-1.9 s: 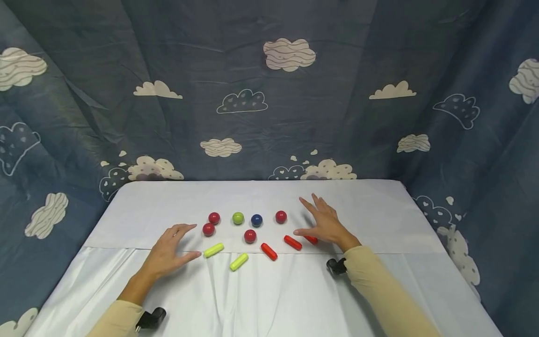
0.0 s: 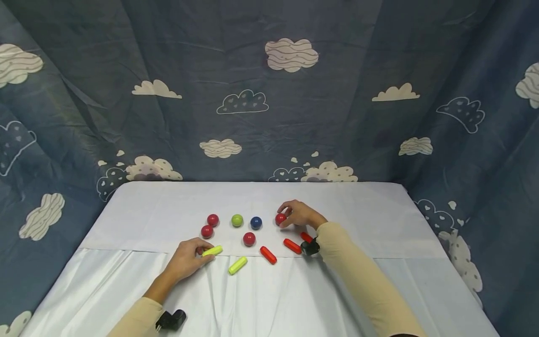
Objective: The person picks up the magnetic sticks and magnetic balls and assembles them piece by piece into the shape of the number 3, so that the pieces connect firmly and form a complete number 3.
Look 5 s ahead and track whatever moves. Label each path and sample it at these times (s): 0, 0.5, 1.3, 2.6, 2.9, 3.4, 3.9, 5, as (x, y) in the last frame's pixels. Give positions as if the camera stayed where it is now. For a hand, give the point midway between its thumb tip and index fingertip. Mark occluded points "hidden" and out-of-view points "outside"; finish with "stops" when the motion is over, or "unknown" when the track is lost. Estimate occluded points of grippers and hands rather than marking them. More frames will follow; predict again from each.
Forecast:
yellow magnetic stick: (212, 252) (212, 251) (213, 251) (238, 268) (249, 280) (256, 289) stops
left hand: (222, 251) (222, 251) (222, 251) (248, 268) (259, 282) (266, 291) stops

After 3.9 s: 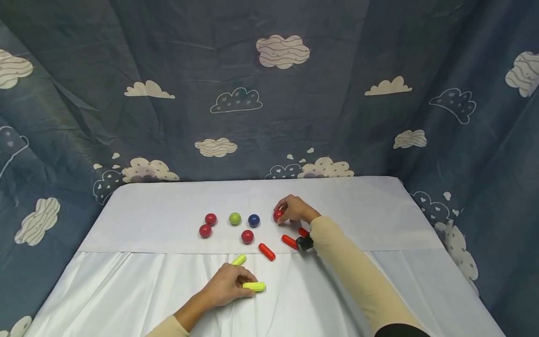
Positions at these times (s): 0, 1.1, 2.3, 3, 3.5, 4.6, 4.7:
red magnetic ball: (279, 215) (280, 213) (285, 241) (282, 267) (279, 276) (273, 281) (274, 281)
right hand: (284, 216) (286, 214) (290, 242) (287, 268) (285, 276) (280, 281) (280, 281)

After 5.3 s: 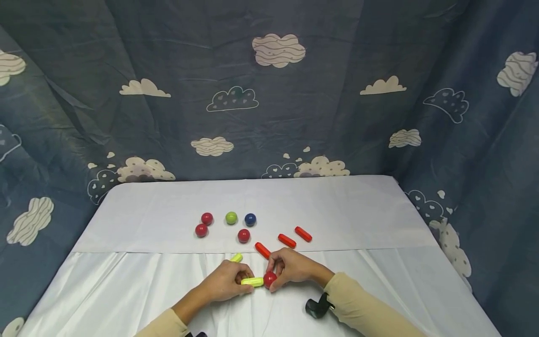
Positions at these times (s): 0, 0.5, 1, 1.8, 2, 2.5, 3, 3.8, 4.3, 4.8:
red magnetic ball: (201, 230) (201, 230) (201, 230) (201, 230) (201, 230) (201, 231) (201, 233) (200, 237) (200, 251) (209, 267)
left hand: (262, 284) (255, 278) (229, 250) (207, 231) (208, 229) (210, 229) (211, 230) (211, 235) (213, 250) (222, 268)

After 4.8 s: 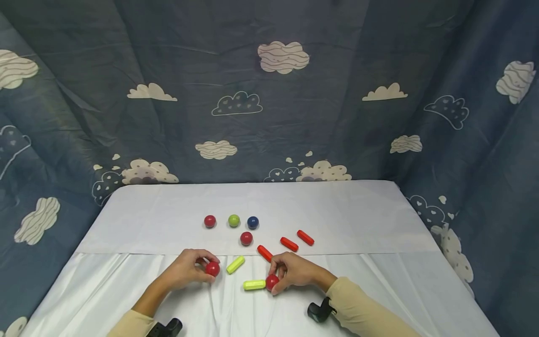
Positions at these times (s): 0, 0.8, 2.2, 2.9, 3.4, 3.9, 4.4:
red magnetic ball: (212, 269) (228, 284) (237, 282) stops
left hand: (225, 270) (242, 285) (251, 283) (258, 284) (262, 283) stops
right hand: (279, 281) (280, 281) (280, 282) (280, 282) (280, 282) (281, 273) (275, 254)

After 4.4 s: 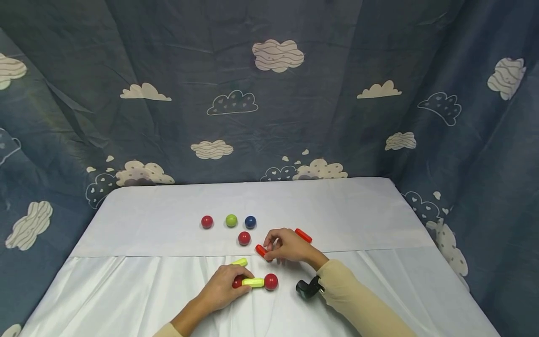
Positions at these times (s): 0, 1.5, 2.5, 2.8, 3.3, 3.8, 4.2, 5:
red magnetic stick: (264, 253) (267, 252) (273, 261) stops

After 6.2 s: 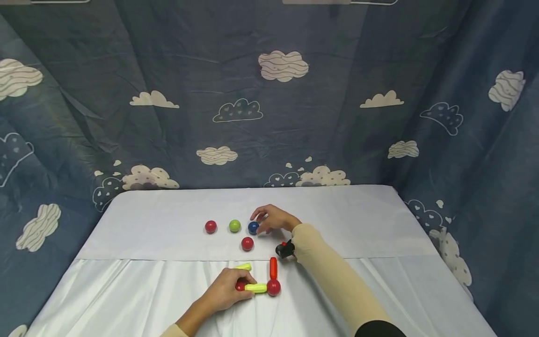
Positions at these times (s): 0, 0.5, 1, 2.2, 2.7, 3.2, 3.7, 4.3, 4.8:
blue magnetic ball: (253, 227) (254, 227) (257, 225) (270, 242) (272, 248) stops
right hand: (262, 226) (260, 227) (264, 225) (275, 240) (278, 248) stops

